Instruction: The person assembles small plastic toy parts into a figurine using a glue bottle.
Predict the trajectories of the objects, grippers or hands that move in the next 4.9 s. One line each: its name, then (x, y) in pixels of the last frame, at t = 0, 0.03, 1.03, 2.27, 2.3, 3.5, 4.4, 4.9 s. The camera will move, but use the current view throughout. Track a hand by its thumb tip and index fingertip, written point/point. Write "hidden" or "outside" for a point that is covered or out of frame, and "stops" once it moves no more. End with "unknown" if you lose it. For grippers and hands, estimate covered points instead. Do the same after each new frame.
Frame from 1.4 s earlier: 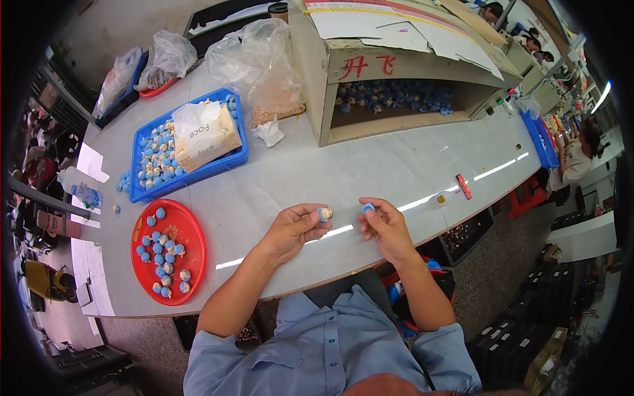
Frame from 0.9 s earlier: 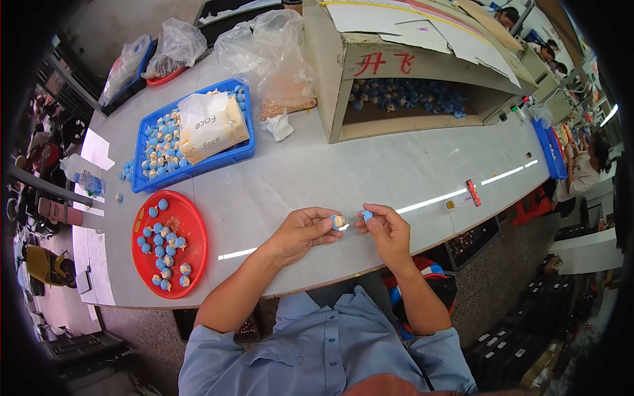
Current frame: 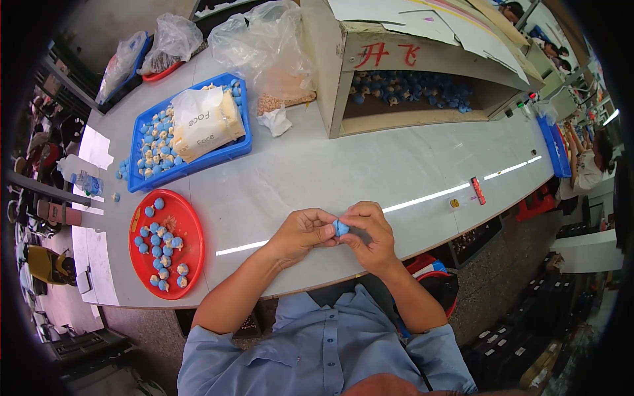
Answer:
blue and cream figurine head: (337, 228) (337, 228) (340, 226) (349, 246) stops
small blue plastic hair piece: (342, 229) (342, 229) (343, 226) (350, 247) stops
left hand: (333, 227)/(339, 223) (333, 227)/(339, 223) (343, 232)/(349, 215) (350, 253)/(348, 237) stops
right hand: (341, 236)/(345, 219) (341, 236)/(345, 219) (344, 232)/(348, 215) (355, 247)/(355, 242) stops

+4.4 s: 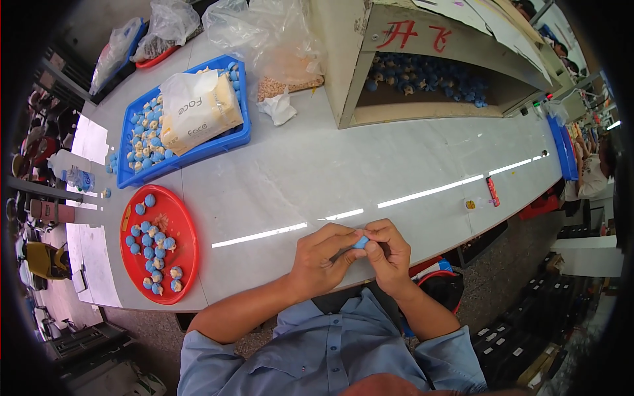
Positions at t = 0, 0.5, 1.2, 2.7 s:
blue and cream figurine head: (361, 242) (360, 245) (361, 244) (341, 224)
small blue plastic hair piece: (362, 243) (361, 246) (362, 245) (343, 224)
left hand: (361, 252)/(361, 234) (360, 253)/(362, 238) (360, 251)/(360, 239) (342, 229)/(345, 218)
right hand: (368, 244)/(366, 237) (367, 249)/(368, 240) (367, 246)/(368, 241) (350, 226)/(351, 226)

